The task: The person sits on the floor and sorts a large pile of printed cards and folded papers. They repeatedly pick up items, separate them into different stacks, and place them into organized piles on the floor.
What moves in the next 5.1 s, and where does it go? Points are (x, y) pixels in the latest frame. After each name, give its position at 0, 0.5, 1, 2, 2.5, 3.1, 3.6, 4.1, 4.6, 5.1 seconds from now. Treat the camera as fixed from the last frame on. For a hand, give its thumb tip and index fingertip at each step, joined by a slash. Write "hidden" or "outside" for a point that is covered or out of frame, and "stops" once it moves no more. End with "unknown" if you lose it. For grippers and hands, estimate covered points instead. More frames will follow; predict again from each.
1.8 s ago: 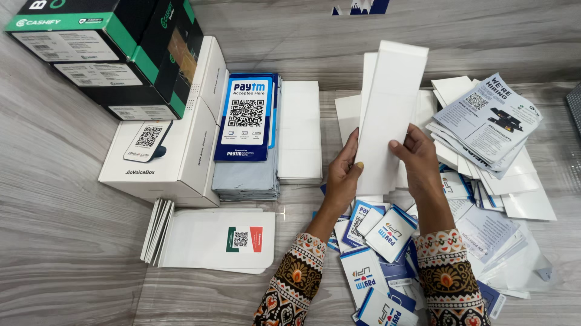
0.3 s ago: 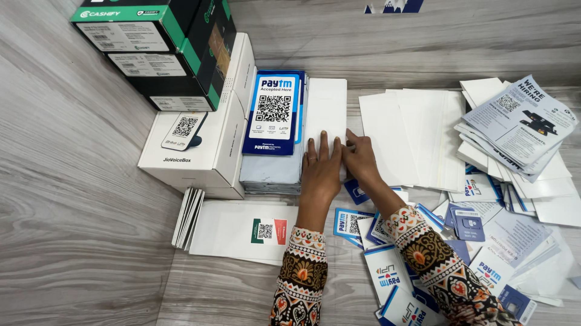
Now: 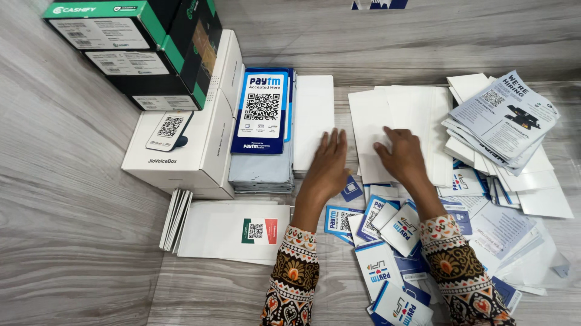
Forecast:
bunch of white envelopes: (374, 132) (381, 131) (384, 134) (417, 127) (367, 92) (318, 129) (315, 119) stops
left hand: (350, 171)/(341, 133) (386, 162)/(357, 133) (377, 157)/(346, 127) (378, 144)/(380, 117) (360, 137)/(337, 112) (329, 148)/(311, 126) (337, 146)/(333, 121) (387, 165)/(374, 140) (383, 161)/(363, 138) (386, 156)/(375, 140)
right hand: (375, 145)/(385, 130) (393, 154)/(407, 134) (395, 150)/(404, 137) (413, 144)/(426, 126) (380, 152)/(396, 120) (328, 191)/(334, 154) (341, 175)/(337, 144) (395, 160)/(413, 139) (396, 152)/(414, 138) (397, 150)/(408, 136)

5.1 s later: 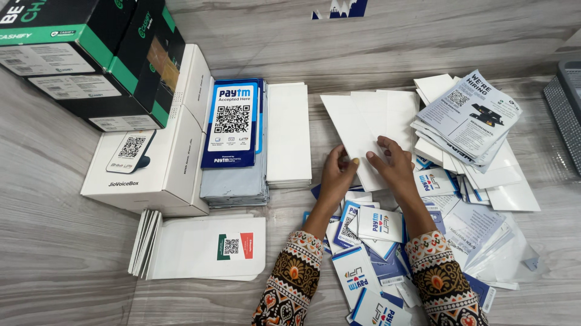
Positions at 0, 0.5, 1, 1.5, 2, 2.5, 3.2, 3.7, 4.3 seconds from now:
bunch of white envelopes: (360, 138) (379, 108) (361, 96) (294, 135) (288, 131) stops
left hand: (358, 161)/(347, 145) (347, 151)/(338, 126) (342, 148)/(326, 119) (302, 160)/(279, 141) (301, 157)/(280, 139) (339, 156)/(330, 132) (360, 179)/(346, 151) (359, 177)/(344, 147) (358, 172)/(344, 146)
right hand: (367, 154)/(379, 139) (383, 144)/(384, 132) (371, 150)/(379, 129) (306, 179)/(312, 149) (308, 181)/(311, 141) (338, 167)/(341, 142) (360, 166)/(369, 144) (362, 162)/(370, 143) (371, 155)/(378, 140)

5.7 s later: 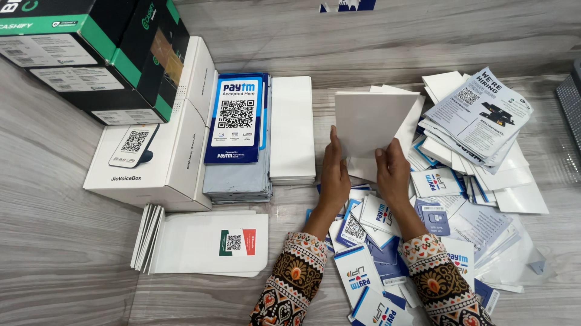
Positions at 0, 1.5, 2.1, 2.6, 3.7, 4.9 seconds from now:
bunch of white envelopes: (370, 129) (287, 123) (289, 125) (289, 125) (289, 125) hidden
bunch of white envelopes: hidden (383, 131) (383, 131) (377, 132) (376, 108) (292, 123)
left hand: (344, 158)/(332, 126) (294, 154)/(284, 133) (360, 163)/(348, 138) (356, 171)/(342, 143) (347, 163)/(333, 130) (307, 165)/(281, 145)
right hand: (379, 149)/(380, 138) (308, 176)/(304, 138) (366, 168)/(388, 140) (372, 161)/(387, 141) (370, 157)/(391, 125) (310, 176)/(312, 147)

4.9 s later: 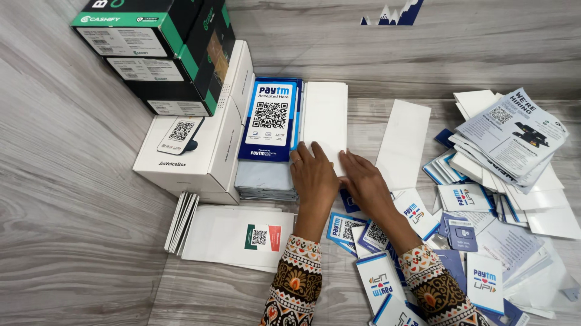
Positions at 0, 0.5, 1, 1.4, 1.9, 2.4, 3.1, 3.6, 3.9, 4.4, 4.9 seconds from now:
white envelope: (403, 144) (403, 144) (400, 142) (394, 140) (389, 115) (311, 127) (321, 128) stops
stack of hiring flyers: (512, 136) (512, 136) (512, 136) (512, 136) (512, 136) (512, 136) (512, 136) (512, 136) (512, 136) (490, 134) (412, 124)
left hand: (336, 170)/(312, 148) (335, 164)/(324, 142) (391, 186)/(371, 160) (380, 172)/(373, 153) (362, 164)/(371, 138) (326, 160)/(320, 139) (331, 150)/(330, 144) (343, 164)/(344, 154) (371, 189)/(378, 183) (365, 194)/(373, 183) (363, 192)/(373, 184)
right hand: (338, 181)/(343, 152) (345, 182)/(343, 151) (397, 166)/(417, 149) (404, 160)/(416, 148) (390, 154)/(395, 132) (337, 187)/(331, 160) (336, 181)/(339, 175) (342, 182)/(341, 173) (426, 156)/(451, 135) (480, 163)/(515, 163) (383, 177)/(406, 151)

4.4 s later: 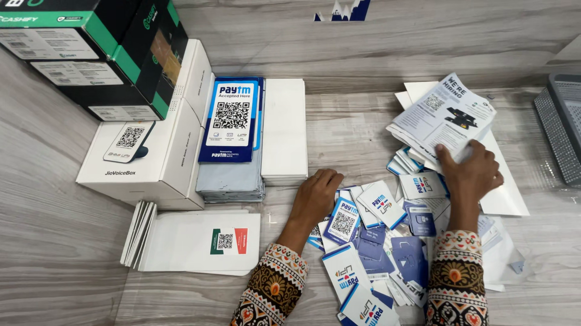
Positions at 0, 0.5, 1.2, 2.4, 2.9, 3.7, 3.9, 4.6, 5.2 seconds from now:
bunch of white envelopes: hidden hidden (356, 125) (424, 149) (367, 119) (433, 96) (431, 98) (401, 91) (381, 96)
stack of hiring flyers: (444, 120) (372, 115) (347, 121) stops
single hiring flyer: hidden hidden hidden (279, 129) (279, 129) (328, 158) stops
Paytm Accepted Here QR card: (231, 120) (231, 120) (231, 120) (231, 120) (231, 120) (271, 146) (275, 147) (239, 132) (233, 117)
left hand: (333, 187)/(339, 176) (330, 186)/(339, 177) (330, 178)/(334, 162) (354, 154)/(358, 137) (342, 159)/(329, 139) (309, 147)/(295, 138) (303, 155)/(283, 132) (257, 181)/(266, 147) (321, 152)/(296, 126)
right hand: (438, 149)/(470, 146) (350, 169)/(370, 142) (389, 142)/(371, 133) (392, 147)/(404, 134) (368, 152)/(370, 147) (388, 140)/(387, 131) (389, 139)/(389, 130) (377, 142)/(374, 133) (371, 144)/(367, 129)

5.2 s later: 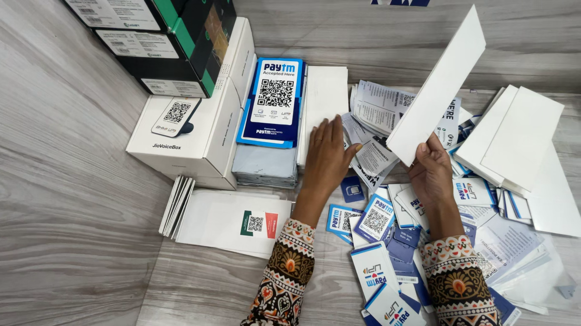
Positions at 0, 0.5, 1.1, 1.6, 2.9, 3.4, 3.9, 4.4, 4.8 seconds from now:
bunch of white envelopes: (438, 91) (422, 91) (323, 112) stops
thick bunch of white envelopes: (519, 139) (519, 139) (519, 139) (519, 139) (519, 139) (518, 138) (515, 137) (518, 137) (496, 116)
single hiring flyer: (370, 152) (379, 157) (379, 157) (376, 151) (397, 168) stops
left hand: (361, 144)/(337, 115) (351, 147)/(342, 129) (339, 151)/(334, 135) (354, 152)/(345, 144) (361, 163)/(361, 152) (360, 166)/(363, 159) (360, 164)/(363, 161) (359, 165)/(363, 161) (365, 168)/(370, 163)
right hand: (417, 142)/(414, 125) (413, 144)/(407, 128) (343, 158)/(346, 130) (398, 175)/(378, 157) (426, 140)/(460, 121) (466, 158)/(499, 148) (477, 163)/(507, 156) (479, 161)/(511, 156) (510, 148)/(518, 143)

